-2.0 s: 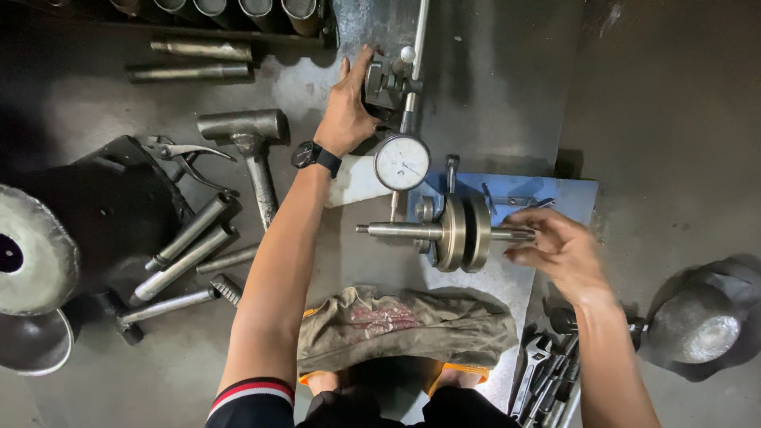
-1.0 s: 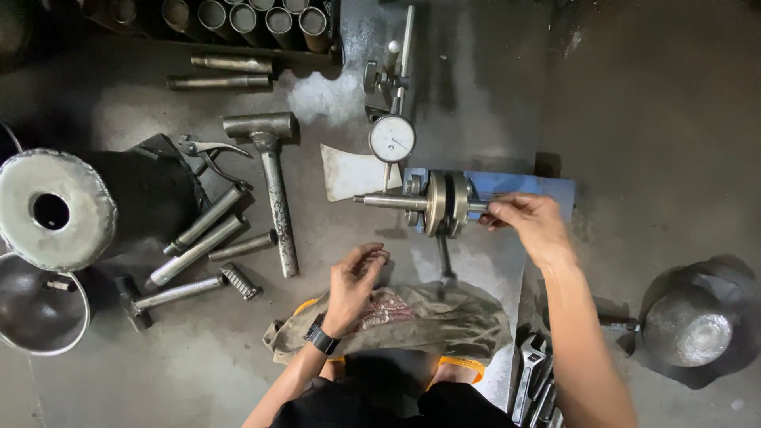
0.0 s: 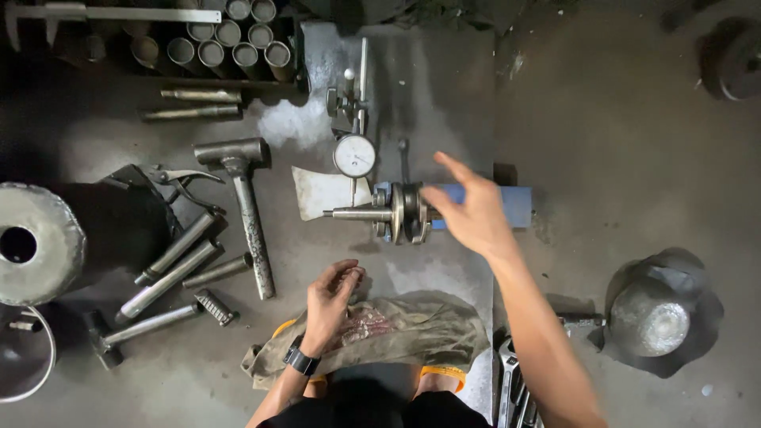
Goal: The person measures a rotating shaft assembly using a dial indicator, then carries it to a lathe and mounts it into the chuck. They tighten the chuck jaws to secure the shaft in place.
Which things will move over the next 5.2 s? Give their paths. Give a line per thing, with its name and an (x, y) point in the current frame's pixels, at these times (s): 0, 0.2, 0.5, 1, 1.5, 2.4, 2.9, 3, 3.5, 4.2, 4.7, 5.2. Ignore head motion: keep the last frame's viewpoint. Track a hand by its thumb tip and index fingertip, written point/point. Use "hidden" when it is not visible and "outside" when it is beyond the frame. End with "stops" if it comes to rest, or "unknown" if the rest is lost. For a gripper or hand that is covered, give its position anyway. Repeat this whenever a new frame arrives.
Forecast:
steel crankshaft with connecting rod: (408, 214) (404, 217) (407, 222) (256, 312) (0, 274) (9, 236) stops
dial indicator on magnetic stand: (353, 133) (353, 133) (353, 133) (353, 133) (353, 133) (353, 133) (358, 137) (361, 117) (362, 99) (355, 82) stops
white plastic sheet piece: (327, 193) (327, 193) (327, 193) (327, 193) (327, 193) (327, 193) (327, 193) (327, 193) (327, 193) (349, 196) (387, 260) (389, 204)
blue roller truing stand: (476, 204) (476, 204) (476, 204) (476, 204) (476, 204) (476, 204) (476, 204) (476, 204) (476, 204) (476, 204) (476, 204) (446, 207)
left hand: (355, 275)/(356, 263) (350, 276)/(350, 265) (308, 272)/(308, 256) (263, 397)/(263, 391) outside (215, 300)/(173, 259) (338, 143)/(340, 94) (337, 121)/(343, 83) (349, 121)/(329, 109) (338, 228)/(334, 172) (394, 271)/(360, 232) (399, 241)/(360, 189)
right hand: (428, 191)/(439, 156) (401, 198)/(406, 177) (411, 244)/(421, 221) outside outside (333, 132)/(324, 108) (481, 175)/(477, 158) (474, 170)/(468, 154) (445, 162)/(441, 148) (349, 319)/(346, 314) (386, 312)/(390, 313) (458, 232)/(479, 190)

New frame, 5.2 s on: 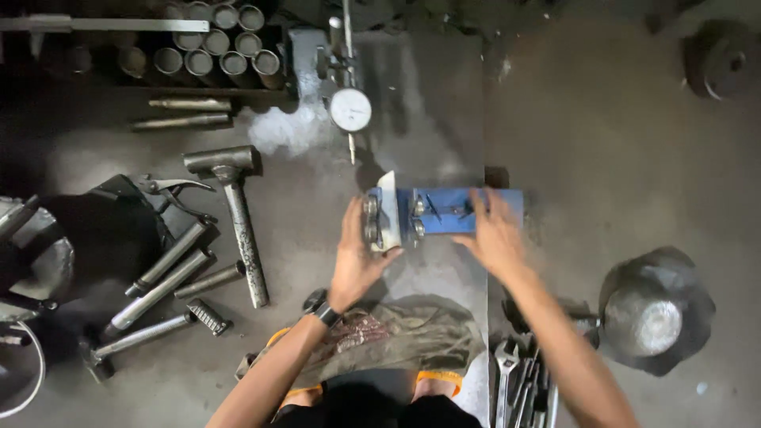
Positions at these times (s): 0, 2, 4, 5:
white plastic sheet piece: (388, 212) (326, 219) hidden hidden
blue roller truing stand: (445, 213) (412, 169) stops
left hand: (398, 248)/(358, 197) (200, 303)/(174, 303) unknown
right hand: (457, 238)/(477, 195) (314, 317)/(311, 282) unknown

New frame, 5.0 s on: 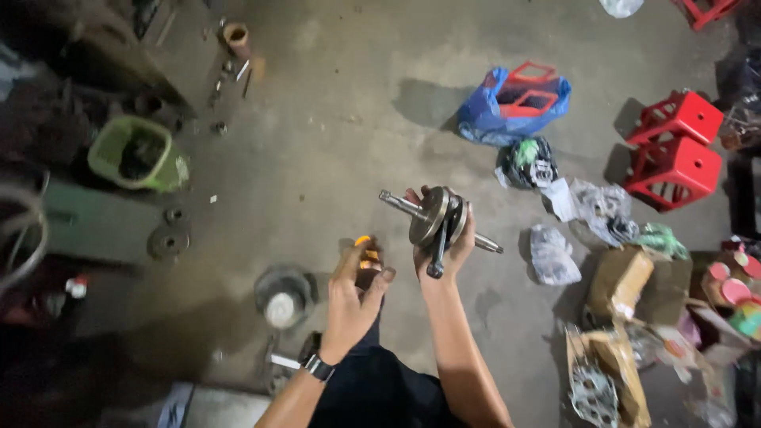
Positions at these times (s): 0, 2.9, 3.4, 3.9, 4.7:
steel crankshaft with connecting rod: (438, 220) hidden outside outside outside

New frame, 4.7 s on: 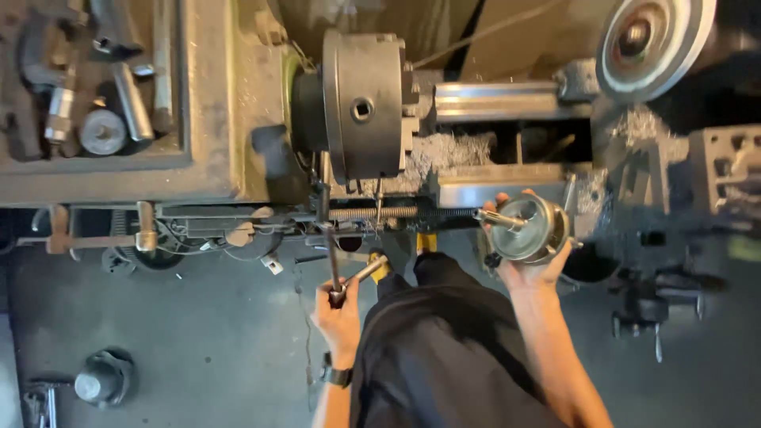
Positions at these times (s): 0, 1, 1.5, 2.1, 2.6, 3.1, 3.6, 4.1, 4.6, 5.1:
steel crankshaft with connecting rod: (526, 229) (556, 161) (506, 110) (456, 104) (451, 100) (498, 97) (458, 96) (450, 113) stops
T-handle chuck key: (338, 289) (373, 95) (354, 72) (331, 45) (353, 47) (360, 49) (384, 0) (393, 7) (346, 15) outside
left hand: (351, 278)/(340, 281) (373, 86)/(355, 99) unknown
right hand: (563, 212)/(527, 192) (574, 163)/(544, 142) (511, 102)/(488, 92) (465, 89)/(438, 80) (437, 104)/(427, 91) (452, 98)/(430, 87) (454, 95)/(431, 82) (579, 149)/(570, 142) (379, 16)/outside outside

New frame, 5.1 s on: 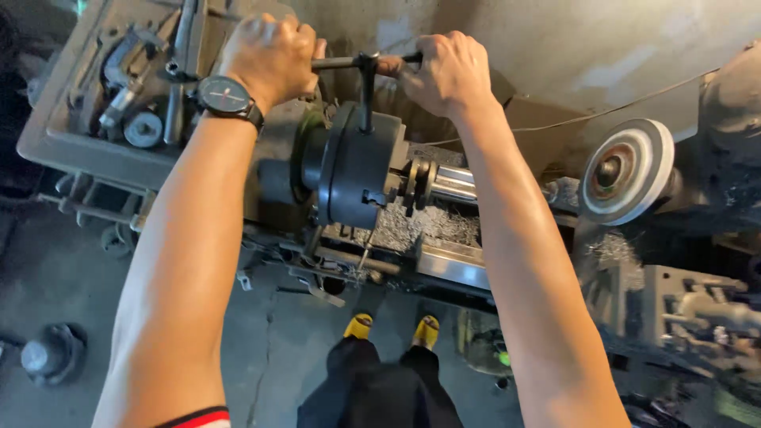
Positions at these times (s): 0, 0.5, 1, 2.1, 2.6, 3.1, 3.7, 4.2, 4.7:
T-handle chuck key: (366, 64) (351, 131) hidden hidden hidden hidden hidden hidden hidden
left hand: (317, 49)/(298, 47) (303, 147)/(301, 125) (510, 372)/(534, 366) outside outside unknown
right hand: (395, 70)/(425, 59) (386, 140)/(415, 116) outside/(561, 419) outside outside unknown

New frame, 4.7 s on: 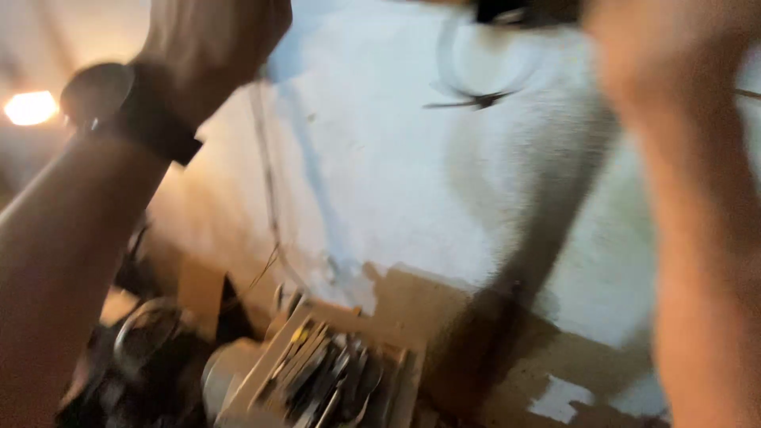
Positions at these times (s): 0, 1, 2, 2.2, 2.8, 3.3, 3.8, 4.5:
threading die holder with handle: hidden hidden outside outside outside (1, 246) (8, 255) outside

